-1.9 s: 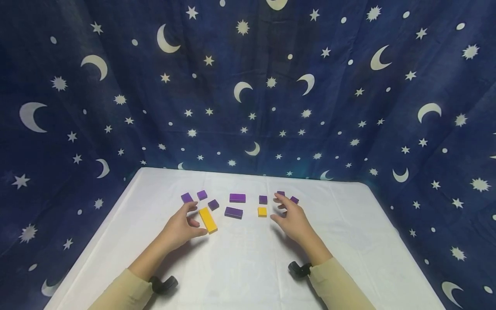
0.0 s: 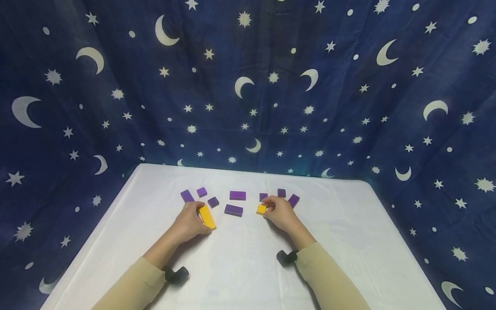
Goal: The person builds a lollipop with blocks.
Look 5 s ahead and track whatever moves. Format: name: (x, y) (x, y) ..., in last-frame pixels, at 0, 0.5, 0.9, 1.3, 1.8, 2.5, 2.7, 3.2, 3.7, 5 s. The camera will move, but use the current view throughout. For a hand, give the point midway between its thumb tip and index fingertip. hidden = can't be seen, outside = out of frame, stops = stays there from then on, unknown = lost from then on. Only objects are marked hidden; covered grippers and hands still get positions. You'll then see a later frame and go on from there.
long yellow block: (207, 218) (207, 219) (210, 220) (215, 224) (223, 233) (233, 246) (234, 249) (237, 253) stops
small yellow square block: (261, 209) (262, 210) (262, 211) (260, 212) (255, 217) (248, 225) (246, 226) (245, 228) (244, 229) (239, 231)
left hand: (208, 219) (208, 220) (212, 221) (217, 224) (225, 234) (234, 248) (237, 251) (239, 256) stops
right hand: (264, 210) (265, 211) (265, 212) (263, 214) (259, 219) (250, 225) (248, 228) (247, 229) (246, 231) (242, 231)

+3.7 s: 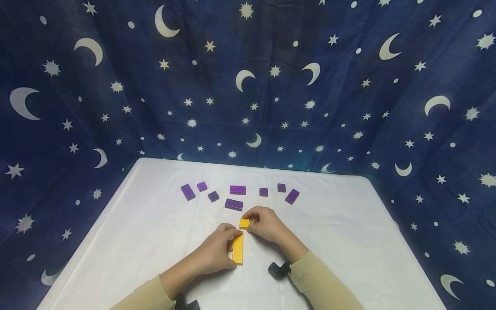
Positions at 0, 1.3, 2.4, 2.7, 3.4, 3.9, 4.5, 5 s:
left hand: (240, 252) (237, 251) (237, 240) stops

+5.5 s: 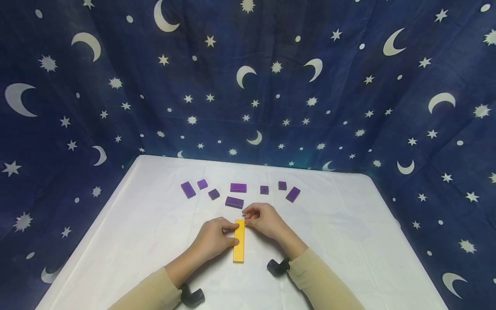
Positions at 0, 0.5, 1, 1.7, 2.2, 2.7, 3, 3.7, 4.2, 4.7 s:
dark purple rectangular block: (234, 202) (234, 202) (234, 202) (234, 202) (236, 204) (238, 208) (240, 212) stops
right hand: (244, 219) (246, 210) (244, 203) (239, 204) (241, 205) (244, 210) (246, 214) stops

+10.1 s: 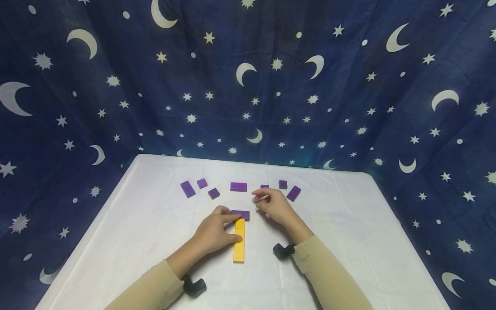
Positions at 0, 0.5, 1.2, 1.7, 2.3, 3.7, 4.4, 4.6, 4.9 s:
small dark purple square block: (264, 188) (264, 188) (264, 188) (264, 189) (262, 190) (247, 203) stops
right hand: (256, 201) (265, 192) (271, 185) (269, 188) (266, 191) (250, 204) stops

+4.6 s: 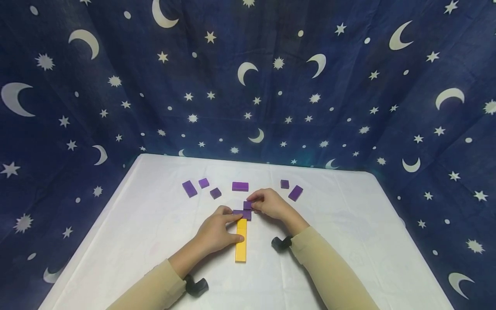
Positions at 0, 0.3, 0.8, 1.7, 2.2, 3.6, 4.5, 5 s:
right hand: (251, 204) (250, 205) (249, 205) (249, 205) (249, 205) (250, 204) (261, 198) (272, 195)

